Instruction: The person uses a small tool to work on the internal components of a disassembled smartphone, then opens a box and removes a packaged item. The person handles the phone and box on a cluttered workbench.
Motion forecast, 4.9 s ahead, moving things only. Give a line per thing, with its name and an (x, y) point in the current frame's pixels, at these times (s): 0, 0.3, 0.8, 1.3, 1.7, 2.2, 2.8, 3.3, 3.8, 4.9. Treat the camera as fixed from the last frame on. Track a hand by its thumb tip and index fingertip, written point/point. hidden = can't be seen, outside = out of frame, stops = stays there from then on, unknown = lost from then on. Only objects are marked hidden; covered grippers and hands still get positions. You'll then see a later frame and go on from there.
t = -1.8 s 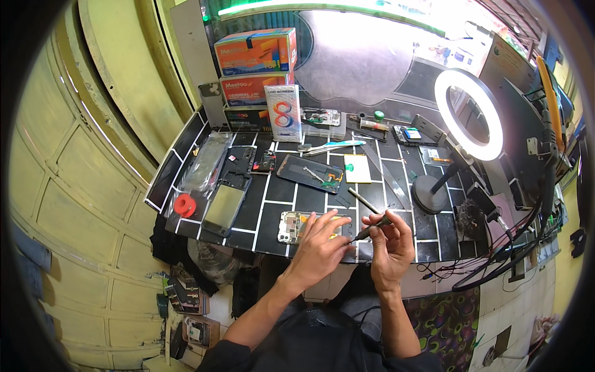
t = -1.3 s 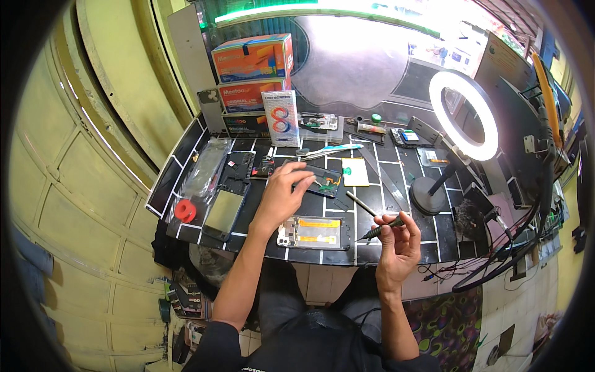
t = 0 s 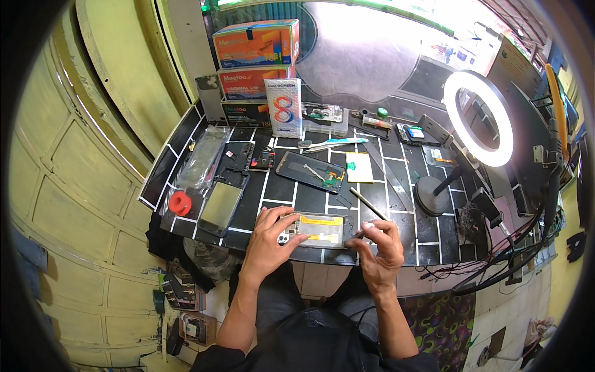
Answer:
opened smartphone chassis with orange flex cables: (316, 230) (316, 230) (315, 230) (316, 231) (315, 229) (315, 229) (315, 229) (324, 231) (327, 218) (307, 219)
black and green screwdriver: (362, 233) (356, 235) (352, 240) (358, 240) (359, 241) (366, 240) (407, 226) (402, 213) (403, 218) (403, 218)
silver metal craft knife: (370, 206) (370, 206) (370, 206) (370, 206) (370, 206) (370, 206) (370, 206) (370, 206) (370, 206) (402, 217)
small black phone speaker cover: (350, 230) (350, 230) (350, 230) (350, 230) (350, 230) (350, 230) (350, 230) (350, 232) (367, 228) (325, 252)
left hand: (306, 238)/(297, 218) (308, 243)/(298, 216) (310, 250)/(298, 210) (311, 250)/(299, 211) (336, 261)/(336, 230) (345, 251)/(343, 244) (315, 181)/(309, 166) (327, 253)/(328, 211) (329, 241)/(275, 188) (261, 207)/(320, 190)
right hand: (352, 241)/(362, 227) (355, 234)/(359, 224) (347, 240)/(352, 228) (364, 233)/(362, 222) (359, 236)/(360, 222) (370, 236)/(379, 218) (412, 214)/(425, 195) (398, 204)/(405, 189) (360, 231)/(361, 216) (389, 219)/(386, 215)

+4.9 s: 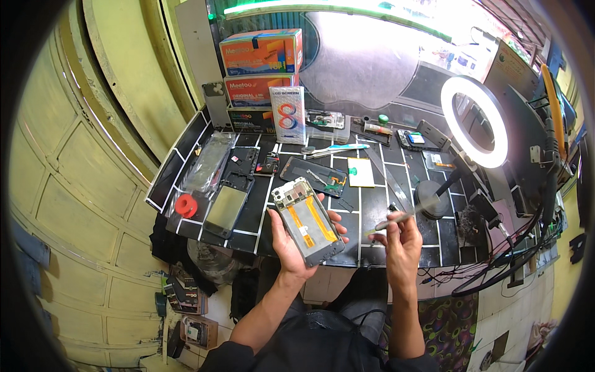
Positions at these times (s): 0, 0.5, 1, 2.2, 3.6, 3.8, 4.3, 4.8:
opened smartphone chassis with orange flex cables: (308, 221) (304, 222) (302, 226) (296, 219) (285, 220) (290, 217) (276, 228) (275, 230)
silver metal craft knife: (400, 219) (376, 261) (379, 261) (364, 279) (361, 278) (360, 278) (337, 304) (328, 299)
small black phone speaker cover: (325, 253) (326, 256) (327, 257) (325, 251) (316, 248) (318, 248) (311, 244) (311, 244)
left hand: (264, 210)/(321, 194) (265, 217)/(317, 195) (264, 221)/(311, 198) (258, 230)/(304, 193) (248, 230)/(292, 193) (253, 228)/(301, 190) (251, 247)/(268, 202) (252, 250)/(265, 206)
right hand: (388, 221)/(385, 217) (354, 261)/(359, 251) (359, 258)/(364, 252) (334, 276)/(336, 271) (329, 274)/(330, 268) (328, 274)/(329, 269) (321, 280)/(318, 275) (320, 280)/(317, 275)

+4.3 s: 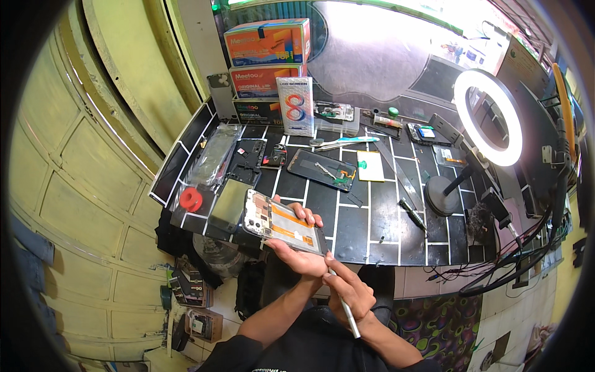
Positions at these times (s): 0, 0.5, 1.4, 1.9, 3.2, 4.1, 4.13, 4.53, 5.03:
opened smartphone chassis with orange flex cables: (284, 223) (283, 225) (295, 215) (286, 221) (297, 226) (309, 231) (307, 230) (299, 224) (298, 225)
silver metal craft knife: (345, 303) (336, 298) (372, 277) (356, 298) (386, 272) (378, 290) (379, 289) (389, 284) (383, 292)
small black phone speaker cover: (321, 241) (321, 241) (327, 243) (324, 241) (331, 246) (334, 252) (333, 252) (337, 253) (338, 253)
left hand: (257, 243)/(276, 195) (259, 246)/(272, 199) (253, 226)/(302, 183) (257, 244)/(285, 191) (253, 233)/(293, 193) (269, 225)/(313, 200) (267, 225)/(312, 199) (254, 232)/(304, 188) (249, 240)/(301, 187)
right hand: (329, 277)/(326, 272) (328, 277)/(325, 272) (341, 269)/(341, 264) (331, 273)/(332, 267) (364, 264)/(371, 254) (346, 279)/(351, 269) (347, 278)/(353, 268) (363, 272)/(366, 263) (354, 280)/(356, 271)

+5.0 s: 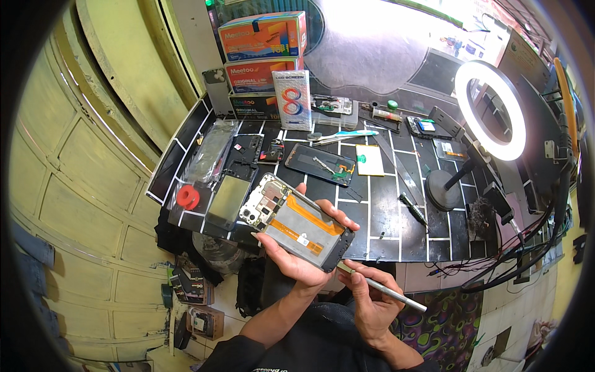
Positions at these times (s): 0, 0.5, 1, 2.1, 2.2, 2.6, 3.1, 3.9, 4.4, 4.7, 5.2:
opened smartphone chassis with orange flex cables: (296, 221) (290, 224) (290, 226) (287, 225) (288, 226) (291, 226) (296, 225) (299, 222) (290, 230) (297, 244) (299, 242)
silver metal craft knife: (384, 289) (375, 282) (371, 272) (372, 269) (371, 268) (367, 266) (365, 265) (371, 266) (396, 263) (376, 259) (379, 250)
small black phone speaker cover: (337, 250) (334, 245) (330, 244) (330, 242) (330, 242) (331, 241) (332, 239) (334, 238) (333, 240) (341, 242) (343, 241)
left hand: (246, 238)/(298, 182) (249, 242)/(291, 191) (251, 239)/(288, 194) (247, 243)/(284, 193) (248, 242)/(284, 194) (253, 236)/(289, 197) (258, 231)/(297, 201) (259, 227)/(299, 196) (255, 252)/(280, 197) (278, 280)/(281, 205) (272, 276)/(283, 204)
right hand: (354, 277)/(355, 268) (349, 271)/(349, 263) (355, 264)/(351, 257) (356, 261)/(349, 256) (357, 260)/(350, 256) (357, 259)/(349, 254) (356, 258)/(346, 252) (366, 258)/(351, 250) (383, 254)/(369, 244) (352, 242)/(355, 226) (348, 241)/(353, 226)

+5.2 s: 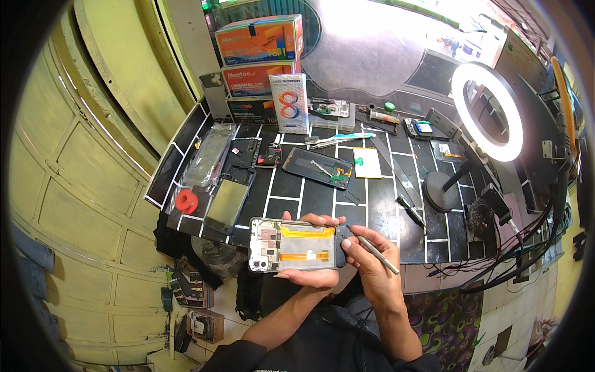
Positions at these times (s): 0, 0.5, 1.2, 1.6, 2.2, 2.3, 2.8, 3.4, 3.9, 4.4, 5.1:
opened smartphone chassis with orange flex cables: (297, 246) (291, 231) (297, 219) (298, 220) (299, 221) (298, 221) (298, 220) (297, 221) (313, 214) (323, 183) (309, 212)
black and green screwdriver: (410, 211) (410, 211) (409, 207) (411, 203) (371, 227) (369, 228) (366, 229) (379, 223) (388, 195) (374, 177) (368, 230)
silver metal craft knife: (377, 253) (377, 248) (380, 204) stops
small black phone speaker cover: (341, 245) (334, 244) (330, 244) (333, 245) (333, 246) (333, 246) (332, 246) (331, 246) (337, 245) (335, 216) (339, 226)
left hand: (271, 280)/(281, 208) (257, 253)/(285, 198) (263, 222)/(303, 189) (267, 229)/(305, 191) (268, 232)/(304, 191) (267, 231)/(304, 191) (266, 229)/(304, 191) (265, 230)/(303, 191) (279, 209)/(322, 188) (294, 165)/(336, 162) (297, 249)/(300, 172)
right hand: (345, 244)/(350, 229) (357, 234)/(352, 230) (400, 211)/(414, 203) (410, 204)/(416, 188) (370, 234)/(395, 207) (369, 235)/(394, 208) (372, 234)/(382, 214) (393, 225)/(406, 203) (398, 199)/(410, 186) (382, 182)/(390, 171) (335, 227)/(340, 227)

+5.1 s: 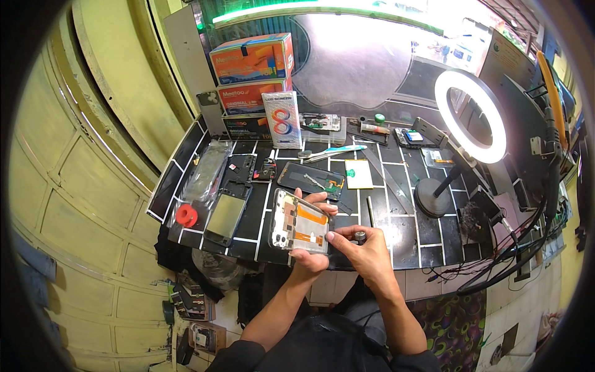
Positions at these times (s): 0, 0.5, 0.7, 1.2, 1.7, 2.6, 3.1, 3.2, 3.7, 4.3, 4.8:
opened smartphone chassis with orange flex cables: (302, 223) (300, 227) (289, 219) (285, 221) (276, 222) (295, 223) (310, 227) (311, 230) (320, 248) (325, 253) (312, 245)
black and green screwdriver: (360, 238) (359, 237) (358, 236) (373, 243) (357, 184) (378, 200) (388, 207) (387, 210) (394, 217) stops
small black phone speaker cover: (332, 235) (333, 234) (330, 236) (347, 234) (335, 186) (327, 175) stops
left hand: (291, 257)/(293, 185) (285, 258)/(292, 189) (263, 237)/(285, 185) (248, 224)/(284, 191) (242, 221)/(281, 197) (260, 210)/(312, 198) (280, 208)/(330, 204) (280, 211)/(328, 208) (291, 229)/(334, 221) (294, 230)/(344, 225) (260, 221)/(339, 210)
right hand: (328, 236)/(333, 237) (329, 234)/(336, 239) (331, 231)/(335, 238) (352, 230)/(353, 234) (339, 185)/(344, 186) (376, 189)/(378, 176) (389, 210)/(391, 194) (388, 210)/(391, 194) (336, 281)/(348, 263) (341, 287)/(353, 272) (345, 296)/(352, 290)

